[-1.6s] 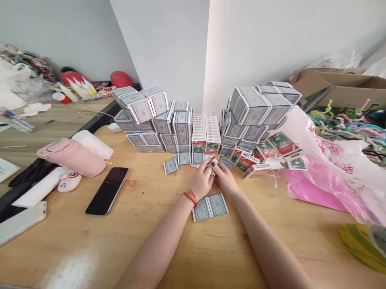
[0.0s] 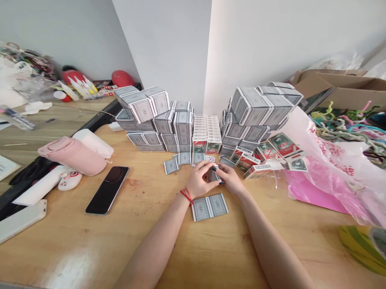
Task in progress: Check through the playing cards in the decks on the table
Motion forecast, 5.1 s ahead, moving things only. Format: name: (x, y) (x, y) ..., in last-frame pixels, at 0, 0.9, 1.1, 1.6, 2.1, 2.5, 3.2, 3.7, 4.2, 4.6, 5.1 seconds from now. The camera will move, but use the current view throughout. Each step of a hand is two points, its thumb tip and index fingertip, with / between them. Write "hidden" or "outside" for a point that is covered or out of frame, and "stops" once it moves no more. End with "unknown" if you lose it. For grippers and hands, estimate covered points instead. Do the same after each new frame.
small bunch of blue-backed playing cards: (213, 173) (213, 170) (216, 169) (214, 170) (213, 165) (212, 164) (213, 171) (211, 166) (211, 163) (214, 166) (213, 167)
left hand: (220, 183)/(217, 165) (217, 175)/(216, 161) (207, 166)/(207, 158) (211, 167)/(213, 162) (211, 169)/(212, 161) (212, 171)/(210, 159) (216, 180)/(213, 163) (214, 178)/(212, 161) (213, 172)/(207, 155) (216, 175)/(212, 157) (215, 175)/(214, 159)
right hand: (215, 169)/(211, 164) (218, 165)/(214, 162) (220, 166)/(219, 158) (210, 176)/(215, 159) (209, 175)/(218, 156) (210, 172)/(219, 156) (213, 181)/(214, 157) (212, 179)/(217, 155) (214, 170)/(217, 155) (222, 162)/(213, 164) (220, 162)/(211, 164)

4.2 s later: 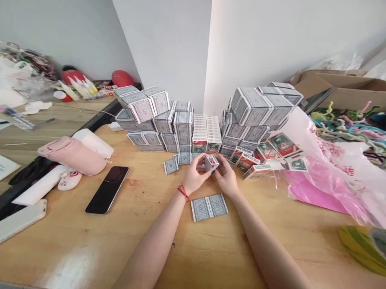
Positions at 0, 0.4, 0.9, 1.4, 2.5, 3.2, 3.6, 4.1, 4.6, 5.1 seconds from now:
left hand: (213, 172)/(207, 155) (215, 175)/(212, 157) stops
right hand: (214, 170)/(217, 155) (221, 162)/(213, 164) (220, 162)/(211, 164) (218, 164)/(212, 165) (216, 166)/(213, 169) (216, 166)/(213, 173) (215, 167)/(210, 171) (214, 168)/(209, 171) (214, 168)/(208, 167) (214, 168)/(208, 166)

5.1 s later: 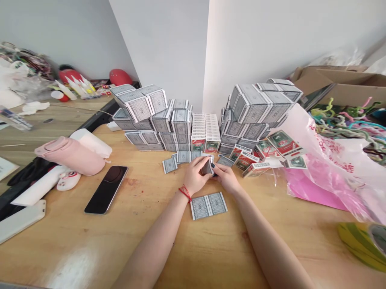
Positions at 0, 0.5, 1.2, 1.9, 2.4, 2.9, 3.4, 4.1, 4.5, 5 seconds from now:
right hand: (213, 167)/(207, 164) (211, 168)/(207, 170) (213, 168)/(210, 173) (212, 168)/(209, 174) (211, 168)/(207, 172) (211, 168)/(208, 172) (211, 168)/(208, 173) (211, 168)/(210, 173) stops

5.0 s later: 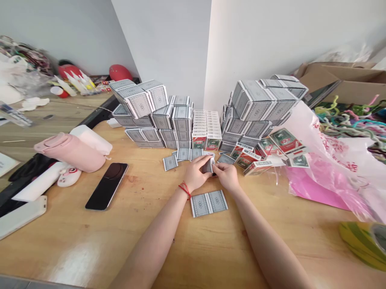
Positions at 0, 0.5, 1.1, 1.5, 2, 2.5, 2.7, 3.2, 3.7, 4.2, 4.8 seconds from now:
right hand: (213, 166)/(212, 172) (213, 165)/(211, 170) (213, 165)/(214, 170) (214, 165)/(215, 171) (215, 166)/(216, 171) (215, 164)/(213, 166) (215, 163)/(213, 167) (215, 163)/(214, 167) (215, 162)/(213, 166) stops

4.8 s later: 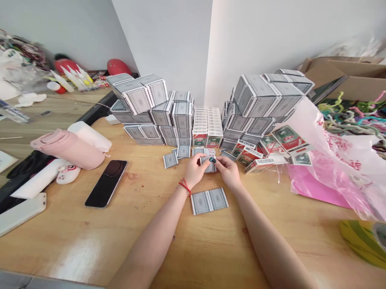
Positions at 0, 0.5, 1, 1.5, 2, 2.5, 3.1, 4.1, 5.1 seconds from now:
right hand: (215, 161)/(213, 161) (213, 162)/(212, 163) (214, 161)/(213, 163) (214, 161)/(212, 162) (213, 162)/(212, 162) (214, 161)/(214, 161) (212, 162)/(211, 161) (213, 163)/(214, 163) (214, 159)/(215, 170)

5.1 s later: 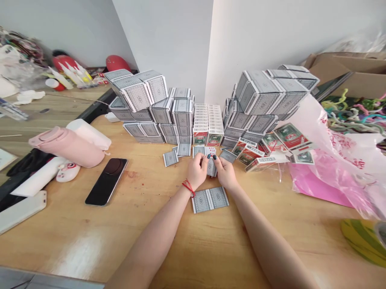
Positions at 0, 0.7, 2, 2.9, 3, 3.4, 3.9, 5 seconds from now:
small bunch of blue-backed playing cards: (210, 166) (210, 166) (210, 163) (211, 158) (210, 158) (212, 156) (212, 164) (214, 164)
right hand: (215, 158)/(215, 168) (212, 158)/(211, 168) (212, 161)/(212, 166) (215, 159)/(217, 164) (216, 159)/(217, 164) (217, 156)/(219, 168) (215, 160)/(213, 163) (219, 155)/(217, 160)

